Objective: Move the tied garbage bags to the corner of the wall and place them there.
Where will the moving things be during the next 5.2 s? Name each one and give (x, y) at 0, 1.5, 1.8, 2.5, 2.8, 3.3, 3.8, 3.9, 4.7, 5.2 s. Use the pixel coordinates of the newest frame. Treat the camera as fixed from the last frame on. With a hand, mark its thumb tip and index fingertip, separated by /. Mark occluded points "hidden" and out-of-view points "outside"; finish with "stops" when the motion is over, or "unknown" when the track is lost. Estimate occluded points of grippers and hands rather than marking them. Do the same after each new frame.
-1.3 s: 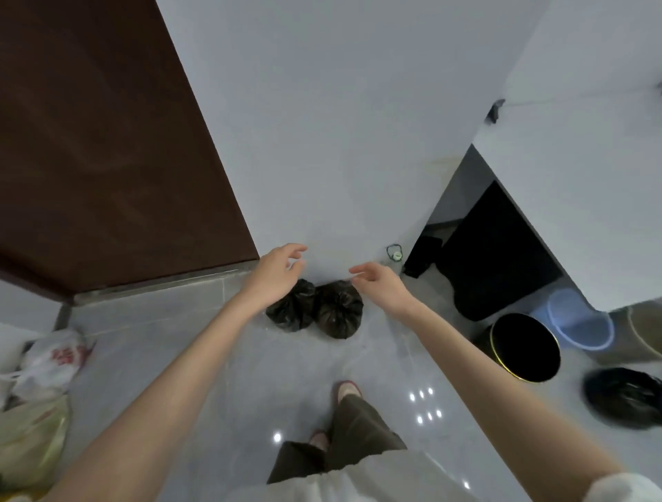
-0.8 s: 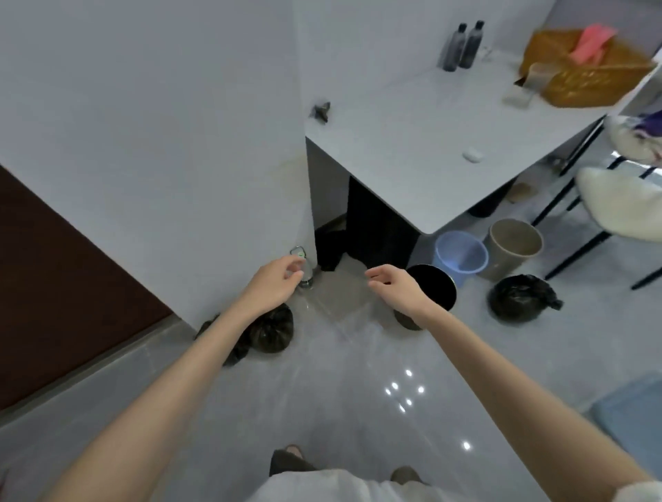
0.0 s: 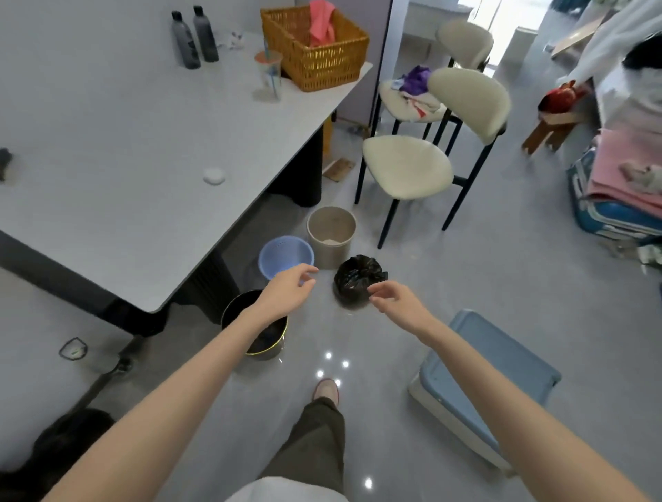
tied black garbage bag: (358, 279) (358, 279) (358, 279) (356, 264) (349, 241) (336, 228) (290, 300) (272, 322) (89, 450) (80, 413)
left hand: (312, 280)/(318, 269) (348, 255)/(344, 254) (349, 273)/(344, 270) (352, 256)/(344, 250) (350, 231)/(340, 227) (341, 219)/(328, 213) (282, 302)/(268, 301) (259, 338)/(247, 335) outside outside
right hand: (376, 299)/(368, 292) (372, 249)/(365, 251) (361, 270)/(355, 267) (354, 251)/(350, 251) (351, 222)/(347, 222) (344, 201)/(338, 203) (285, 283)/(280, 285) (263, 312)/(257, 314) (18, 474)/(14, 480) (12, 420)/(17, 416)

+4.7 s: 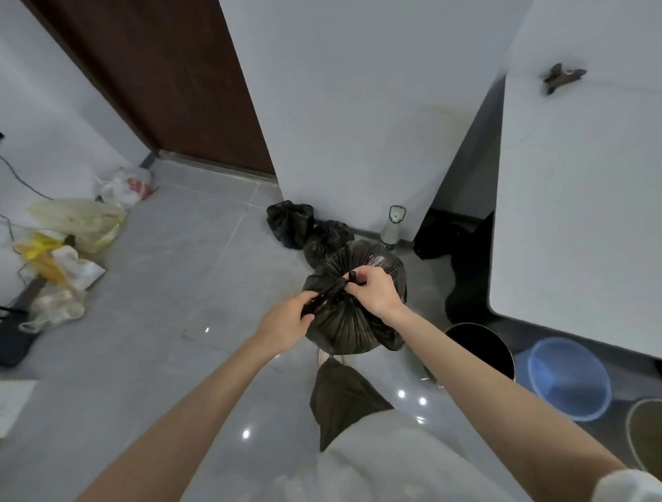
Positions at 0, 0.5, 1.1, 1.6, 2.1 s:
tied black garbage bag: (355, 298) (366, 243) (381, 232) (373, 261) (369, 253)
left hand: (312, 315)/(321, 293) (337, 226)/(347, 213) (366, 212)/(373, 212) (363, 246)/(364, 244) (368, 244)/(363, 239)
right hand: (347, 284)/(342, 282) (364, 236)/(366, 235) (384, 232)/(394, 245) (375, 262)/(379, 266) (374, 254)/(373, 252)

